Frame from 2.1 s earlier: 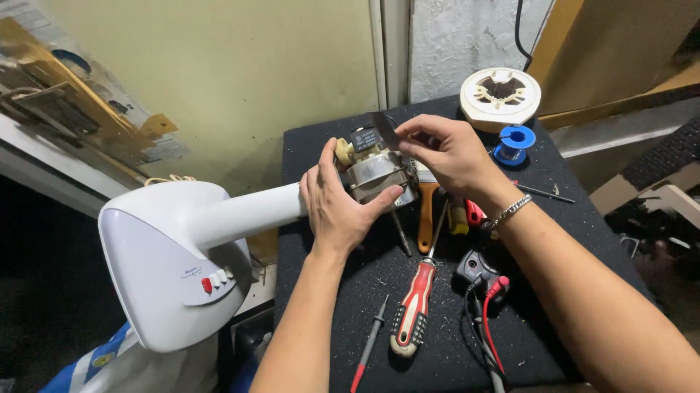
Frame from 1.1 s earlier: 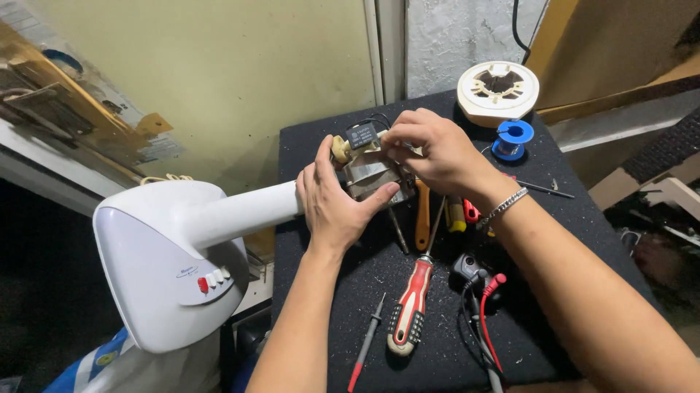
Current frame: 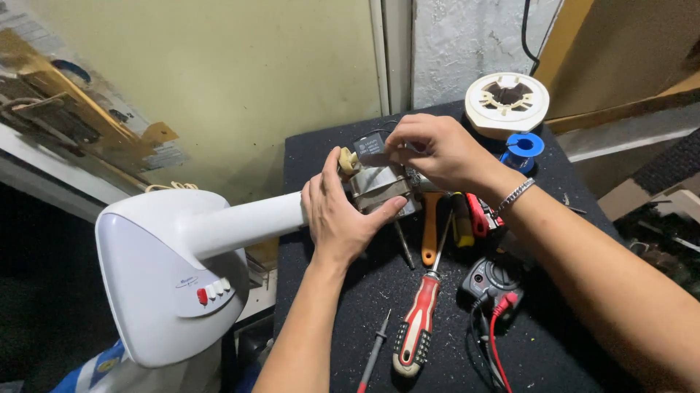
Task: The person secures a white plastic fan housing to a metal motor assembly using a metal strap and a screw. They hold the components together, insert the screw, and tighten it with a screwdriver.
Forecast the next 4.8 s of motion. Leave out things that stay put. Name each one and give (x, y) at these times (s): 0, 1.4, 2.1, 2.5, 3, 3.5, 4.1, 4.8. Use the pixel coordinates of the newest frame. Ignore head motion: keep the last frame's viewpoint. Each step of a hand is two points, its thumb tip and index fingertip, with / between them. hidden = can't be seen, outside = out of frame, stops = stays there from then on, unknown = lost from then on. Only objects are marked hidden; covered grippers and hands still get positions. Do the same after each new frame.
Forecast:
white desk fan body with exposed motor: (232, 228) (238, 223) (217, 237) (214, 241) (218, 238) (215, 241) (210, 246) (213, 241)
small flat metal blade: (375, 159) (377, 172) (367, 169) (358, 173) (357, 171) (361, 176) (367, 165) (363, 168)
left hand: (405, 207)/(337, 151) (403, 203)/(335, 149) (402, 203)/(338, 154) (400, 200)/(334, 152) (401, 200)/(329, 148) (408, 198)/(331, 155) (334, 171)/(302, 154) (374, 191)/(335, 173)
right hand: (394, 156)/(395, 159) (398, 166)/(398, 166) (394, 171)/(369, 166) (375, 170)/(355, 164) (365, 170)/(354, 168) (377, 170)/(359, 170) (383, 167)/(363, 163) (377, 161)/(363, 161)

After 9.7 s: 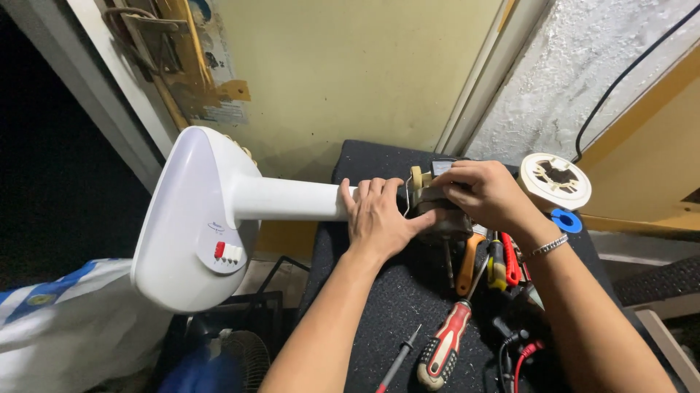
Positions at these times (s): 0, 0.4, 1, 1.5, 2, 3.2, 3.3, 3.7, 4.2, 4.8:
right hand: (450, 190)/(438, 190) (450, 186)/(442, 185) (462, 189)/(449, 185) (446, 186)/(439, 187) (440, 190)/(431, 187) (437, 192)/(423, 190) (440, 189)/(431, 187) (435, 194)/(424, 193) (433, 194)/(420, 193) (438, 186)/(430, 185)

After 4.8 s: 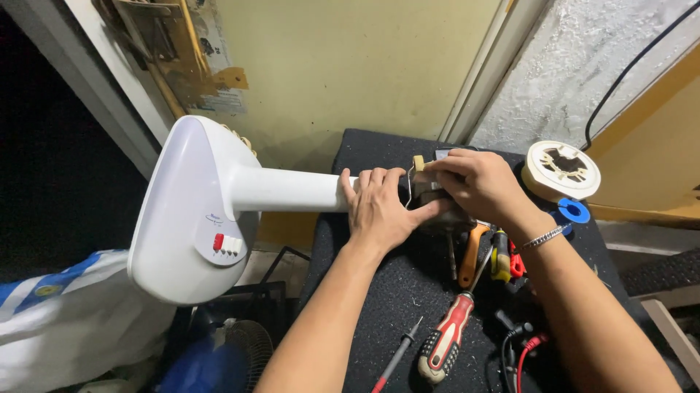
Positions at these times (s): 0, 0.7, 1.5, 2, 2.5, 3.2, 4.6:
white desk fan body with exposed motor: (267, 190) (267, 189) (264, 191) (267, 190) (271, 190) (272, 189) (277, 63)
small flat metal blade: (425, 177) (425, 175) (445, 169) (458, 154) (449, 168) (447, 180) (462, 194)
left hand: (442, 204)/(402, 175) (440, 205)/(401, 174) (450, 204)/(402, 176) (452, 207)/(404, 180) (452, 212)/(407, 180) (452, 214)/(405, 179) (339, 77)/(299, 104)
right hand: (440, 176)/(432, 175) (440, 176)/(431, 175) (459, 181)/(443, 161) (475, 166)/(477, 153) (460, 176)/(454, 164) (458, 182)/(447, 179) (476, 193)/(469, 195)

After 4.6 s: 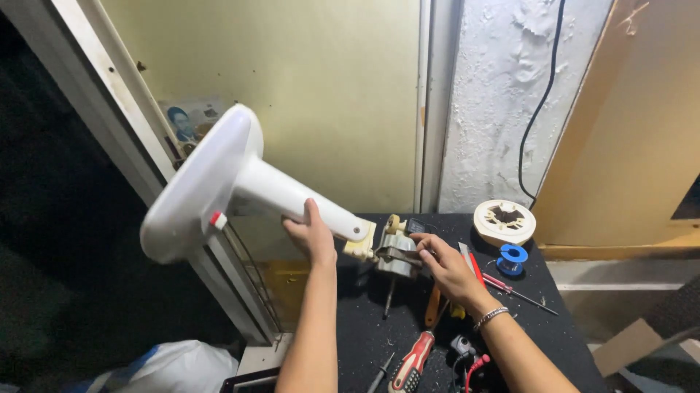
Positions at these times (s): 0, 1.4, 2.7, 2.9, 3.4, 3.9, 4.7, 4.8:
white desk fan body with exposed motor: (273, 191) (344, 123) (396, 127) (395, 127) (392, 130) (391, 130) (392, 115) (390, 116)
small flat metal blade: (411, 252) (420, 239) (422, 242) (420, 243) (421, 239) (418, 243) (417, 236) (424, 232)
left hand: (311, 192)/(292, 210) (403, 197)/(362, 181) (416, 203)/(394, 194) stops
right hand: (420, 250)/(417, 252) (431, 244)/(423, 229) (430, 251)/(422, 235) (429, 250)/(424, 234) (426, 251)/(422, 231) (422, 251)/(420, 230) (421, 244)/(419, 223) (424, 243)/(422, 222)

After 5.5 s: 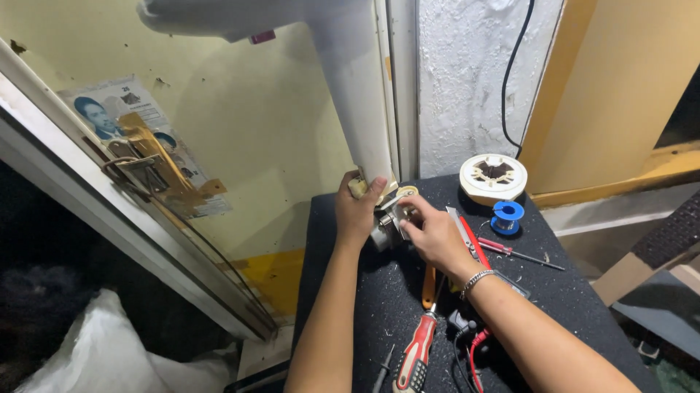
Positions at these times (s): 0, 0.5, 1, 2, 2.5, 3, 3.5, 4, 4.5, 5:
white desk fan body with exposed motor: (352, 82) (360, 112) (361, 118) (356, 114) (331, 119) (281, 127) (274, 133) (278, 129) stops
small flat metal blade: (399, 219) (416, 221) (414, 225) (415, 226) (415, 221) (407, 224) (410, 214) (417, 215) stops
left hand: (388, 180)/(371, 178) (389, 181)/(371, 178) (389, 181)/(370, 179) (382, 182)/(370, 193) (373, 184)/(364, 198) (349, 183)/(340, 199) (350, 187)/(343, 198) (356, 191)/(344, 199) (366, 192)/(351, 200) (362, 193)/(349, 200)
right hand: (402, 227)/(396, 205) (417, 228)/(418, 208) (416, 233)/(415, 214) (416, 233)/(416, 216) (421, 227)/(416, 209) (412, 232)/(406, 212) (416, 224)/(406, 205) (421, 224)/(415, 205) stops

